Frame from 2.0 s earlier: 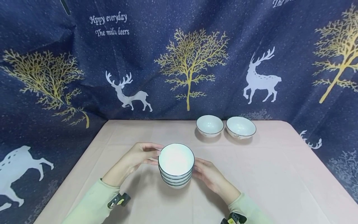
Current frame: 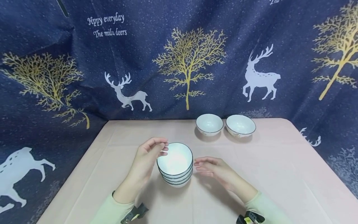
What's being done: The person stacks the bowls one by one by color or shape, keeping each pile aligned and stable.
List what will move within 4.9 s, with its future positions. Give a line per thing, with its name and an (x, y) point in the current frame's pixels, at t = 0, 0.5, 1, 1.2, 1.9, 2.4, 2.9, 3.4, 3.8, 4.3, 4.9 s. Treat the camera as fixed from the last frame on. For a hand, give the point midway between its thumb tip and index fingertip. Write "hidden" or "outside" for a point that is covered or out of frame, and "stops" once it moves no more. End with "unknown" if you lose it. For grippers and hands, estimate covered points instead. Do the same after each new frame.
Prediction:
left hand: (166, 144) (188, 140) (201, 139) (205, 138) (227, 130) (233, 129) (231, 128) (228, 129) (228, 130) (226, 131) (224, 132)
right hand: (198, 163) (212, 159) (227, 148) (232, 144) (245, 131) (252, 123) (257, 120) (260, 123) (253, 126) (249, 129) (253, 132)

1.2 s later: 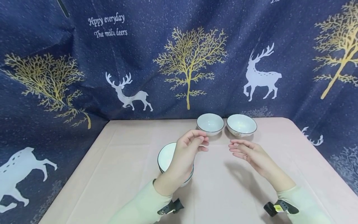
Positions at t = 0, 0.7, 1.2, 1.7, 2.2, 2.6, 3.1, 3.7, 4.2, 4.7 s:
wide white bowl with dark rim: (242, 125) (242, 125) (242, 125) (242, 125) (242, 125) (241, 125) (241, 125) (243, 127) (247, 131) (246, 135)
left hand: (206, 137) (228, 130) (234, 128) (232, 127) (229, 129) (229, 130) (227, 130) (225, 132) stops
right hand: (233, 143) (246, 131) (253, 122) (258, 119) (261, 122) (254, 126) (250, 129) (254, 131) (257, 133) (260, 137)

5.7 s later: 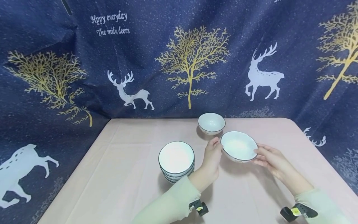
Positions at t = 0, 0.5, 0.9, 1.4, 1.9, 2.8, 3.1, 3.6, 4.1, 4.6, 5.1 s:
wide white bowl with dark rim: (239, 147) (235, 154) (230, 160) (225, 165) (224, 168) stops
left hand: (219, 141) (214, 149) (209, 154) (206, 158) (206, 162) (207, 167) stops
right hand: (253, 148) (252, 155) (247, 160) (242, 165) (241, 168) (241, 167) (242, 161) (241, 136) (236, 122) (234, 115) (223, 123)

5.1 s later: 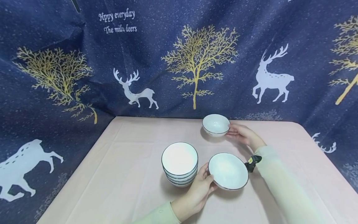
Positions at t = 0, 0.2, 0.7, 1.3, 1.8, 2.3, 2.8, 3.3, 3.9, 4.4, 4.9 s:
wide white bowl with dark rim: (228, 172) (229, 172) (228, 172) (228, 172) (229, 172) (228, 172) (228, 173) (227, 179) (228, 185) (228, 187) (228, 188)
wide white bowl with dark rim: (216, 125) (216, 125) (217, 125) (225, 130) (233, 129) (237, 134) (238, 147) (235, 158) (232, 165) (228, 168) (228, 168)
right hand: (228, 125) (227, 126) (228, 128) (236, 132) (247, 132) (253, 138) (255, 148) (254, 156) (249, 160) (244, 161) (244, 162)

